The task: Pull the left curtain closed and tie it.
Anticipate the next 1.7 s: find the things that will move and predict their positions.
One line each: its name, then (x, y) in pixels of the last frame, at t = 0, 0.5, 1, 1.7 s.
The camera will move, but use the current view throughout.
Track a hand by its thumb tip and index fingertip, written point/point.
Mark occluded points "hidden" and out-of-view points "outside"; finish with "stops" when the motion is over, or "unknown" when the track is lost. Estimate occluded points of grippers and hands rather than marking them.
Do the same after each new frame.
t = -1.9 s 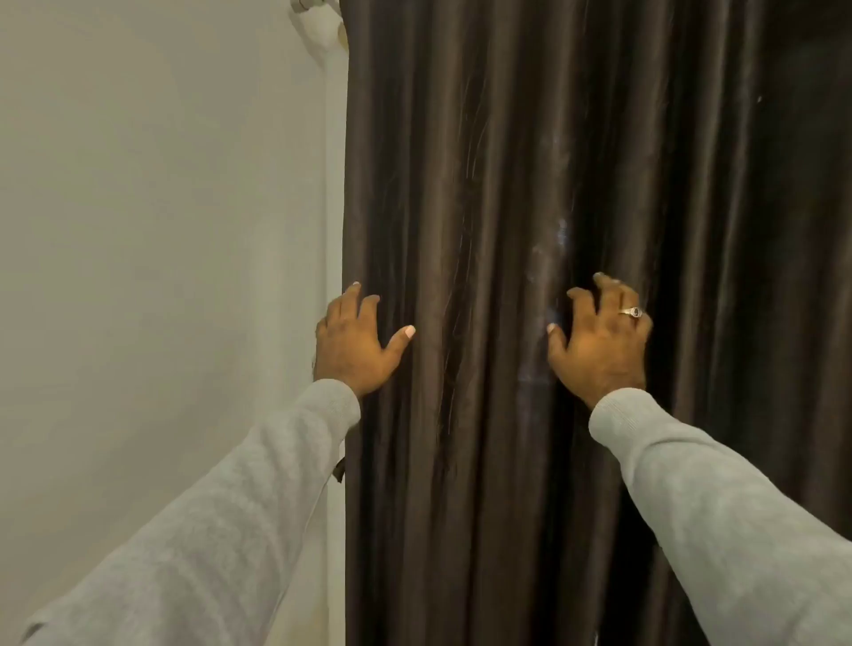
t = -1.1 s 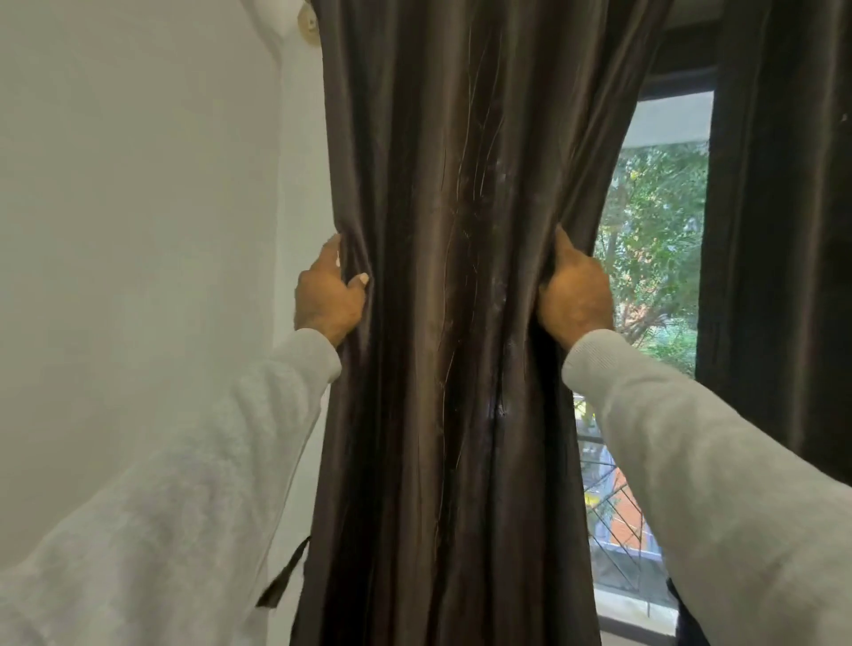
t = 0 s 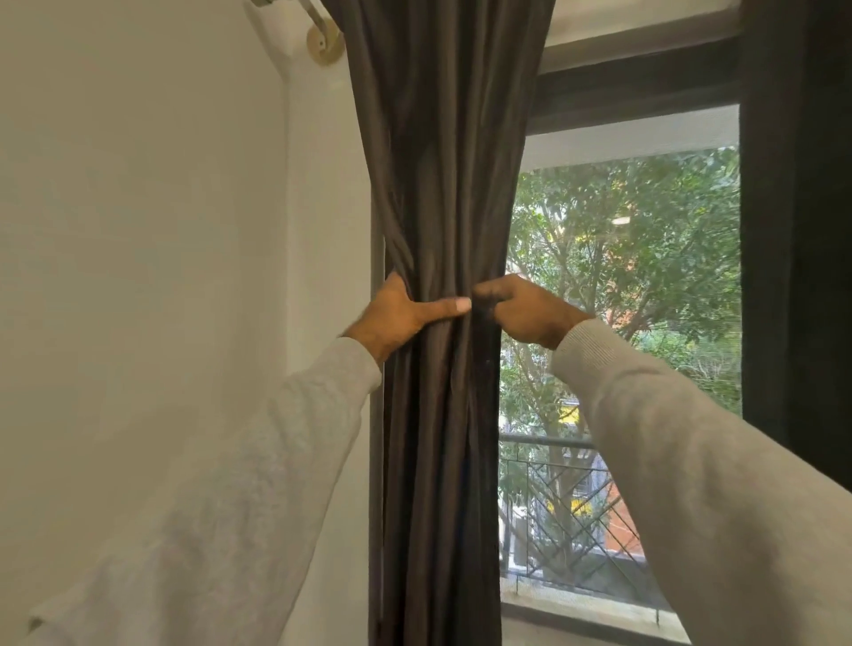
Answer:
dark brown curtain: (443, 340) (456, 344) (471, 315) (443, 264)
left hand: (470, 302)/(431, 278) (463, 276)/(444, 298) (446, 311)/(431, 301) (457, 318)/(447, 315)
right hand: (505, 317)/(458, 315) (505, 320)/(499, 308) (499, 164)/(482, 157) (369, 138)/(457, 73)

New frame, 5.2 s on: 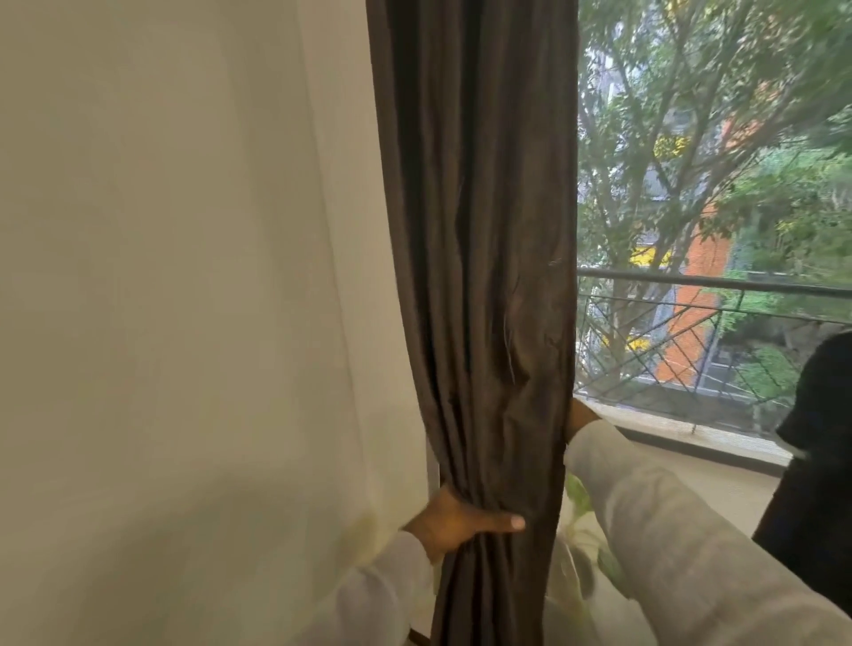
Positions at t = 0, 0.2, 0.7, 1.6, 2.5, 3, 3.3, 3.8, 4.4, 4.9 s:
dark brown curtain: (490, 306) (474, 298) (454, 290) (459, 280) (466, 277) (451, 283) (454, 286) (465, 285) (494, 289) (509, 296)
brown fabric tie strap: hidden hidden (414, 427) (414, 427) (414, 427) (414, 427) (498, 454) (521, 449) (423, 454) (470, 413)
left hand: (521, 526)/(495, 475) (494, 515)/(486, 480) (470, 499)/(441, 478) (510, 450)/(481, 438) (495, 472)/(511, 487) (471, 469)/(479, 488) (473, 462)/(481, 483) (471, 470)/(454, 451) (509, 481)/(477, 447) (481, 432)/(483, 423)
right hand: (518, 386)/(510, 393) (508, 394)/(503, 393) (512, 427)/(508, 419) (470, 400)/(474, 385) (449, 366)/(458, 331) (501, 436)/(505, 420) (503, 424)/(502, 422) (490, 418)/(484, 408) (488, 413)/(493, 381) (504, 403)/(504, 374)

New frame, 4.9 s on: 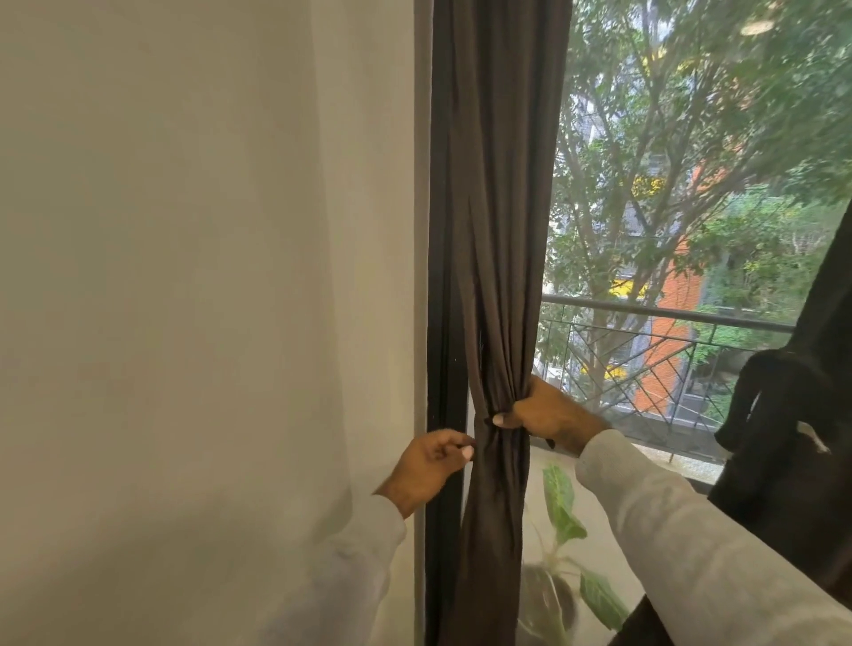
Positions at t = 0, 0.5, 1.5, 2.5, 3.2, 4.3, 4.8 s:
dark brown curtain: (503, 320) (507, 317) (480, 308) (523, 263) (523, 241) (508, 267) (497, 265)
brown fabric tie strap: (482, 426) (470, 416) (451, 396) (431, 364) (409, 327) (422, 346) (400, 344)
left hand: (474, 451)/(476, 443) (464, 427)/(466, 443) (458, 403)/(457, 417) (432, 370)/(449, 383) (439, 339)/(450, 341) (452, 358)/(449, 373) (434, 350)/(414, 333)
right hand: (496, 423)/(497, 395) (497, 412)/(508, 386) (504, 416)/(519, 423) (444, 350)/(455, 357) (443, 314)/(437, 312) (434, 333)/(442, 340) (424, 329)/(434, 336)

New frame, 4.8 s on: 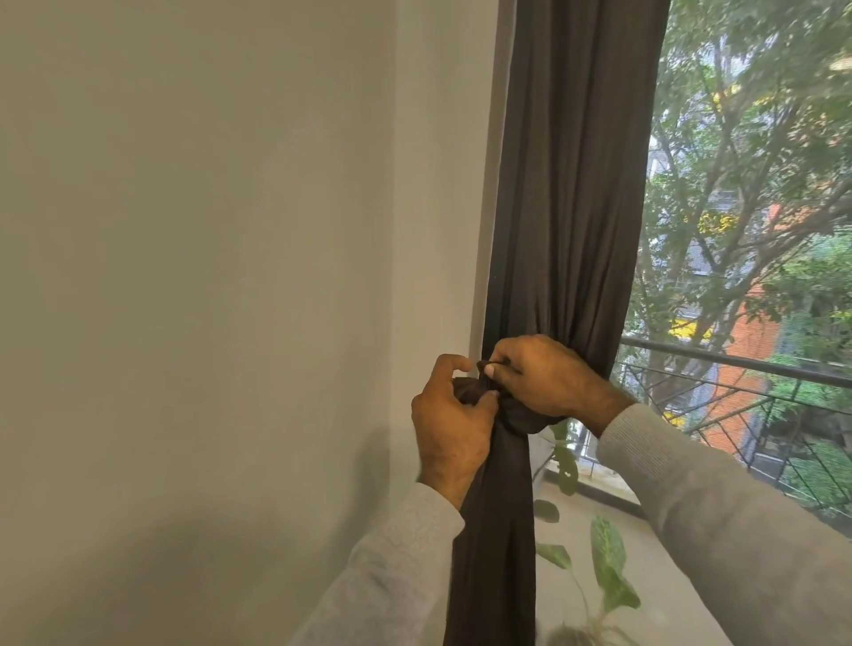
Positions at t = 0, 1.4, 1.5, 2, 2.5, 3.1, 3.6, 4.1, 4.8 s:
dark brown curtain: (566, 306) (564, 309) (574, 309) (572, 328) (576, 327) (578, 326) (570, 325) (576, 334) (556, 324)
brown fabric tie strap: (479, 386) (498, 405) (491, 398) (515, 430) (510, 405) (524, 406) (531, 399) (538, 448) (543, 396)
left hand: (495, 388)/(476, 369) (503, 409)/(509, 401) (493, 400)/(504, 395) (509, 443)/(533, 435) (496, 399)/(519, 397) (514, 400)/(534, 409) (519, 406)/(531, 404) (536, 484)/(536, 499) (474, 297)/(472, 301)
right hand: (485, 365)/(495, 372) (514, 374)/(519, 374) (518, 390)/(520, 386) (545, 416)/(536, 418) (534, 407)/(525, 388) (533, 392)/(541, 406) (545, 380)/(539, 377) (546, 414)/(547, 418) (660, 295)/(664, 292)

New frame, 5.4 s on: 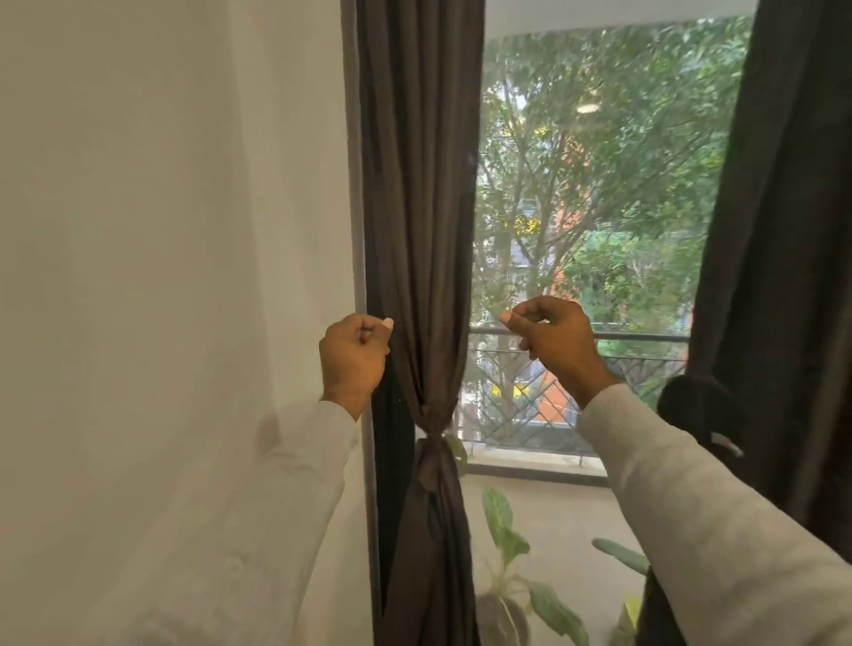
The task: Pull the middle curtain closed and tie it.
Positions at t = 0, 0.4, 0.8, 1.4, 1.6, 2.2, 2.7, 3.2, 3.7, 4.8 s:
dark brown curtain: (779, 333) (779, 333) (779, 333) outside outside outside outside outside outside (839, 335)
left hand: (386, 320)/(387, 338) (522, 310)/(519, 333) (713, 238)/(705, 262) outside outside outside outside outside outside (783, 356)/(784, 372)
right hand: (505, 315)/(517, 322) (681, 336)/(689, 342) outside outside outside outside outside outside outside outside/(830, 308)

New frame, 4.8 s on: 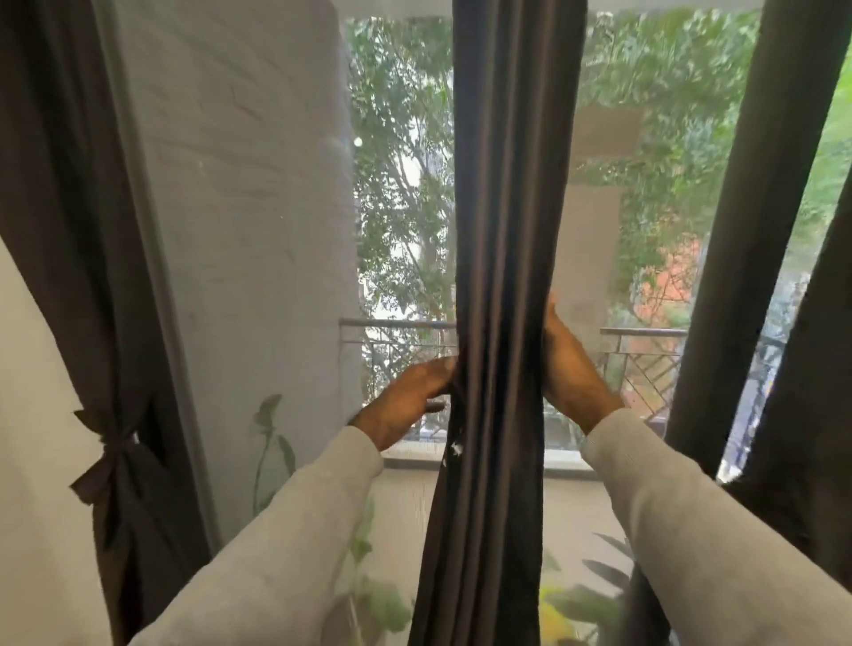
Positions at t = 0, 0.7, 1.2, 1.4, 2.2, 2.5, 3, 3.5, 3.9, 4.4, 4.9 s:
dark brown curtain: (502, 333) (503, 344) (491, 343) (501, 334) (533, 331) (532, 337) (517, 329) (530, 333) (527, 333) (517, 341) (518, 342)
brown fabric tie strap: (453, 433) (483, 382) (477, 383) (490, 381) (525, 401) (514, 409) (568, 383) (578, 380) (521, 369) (510, 398) (526, 385)
left hand: (453, 356)/(472, 372) (472, 397)/(462, 387) (427, 385)/(425, 383) (432, 383)/(438, 377) (533, 351)/(543, 351) (531, 352)/(541, 354) (533, 351)/(548, 361) (537, 350)/(548, 357) (524, 351)/(519, 363) (502, 379)/(481, 368) (500, 358)/(499, 370)
right hand: (542, 293)/(495, 306) (505, 359)/(502, 352) (514, 389)/(509, 358) (535, 391)/(521, 367) (539, 404)/(534, 395) (588, 358)/(578, 357) (519, 358)/(549, 347) (572, 372)/(576, 352) (567, 368)/(528, 360) (552, 362)/(530, 358) (525, 339)/(538, 385)

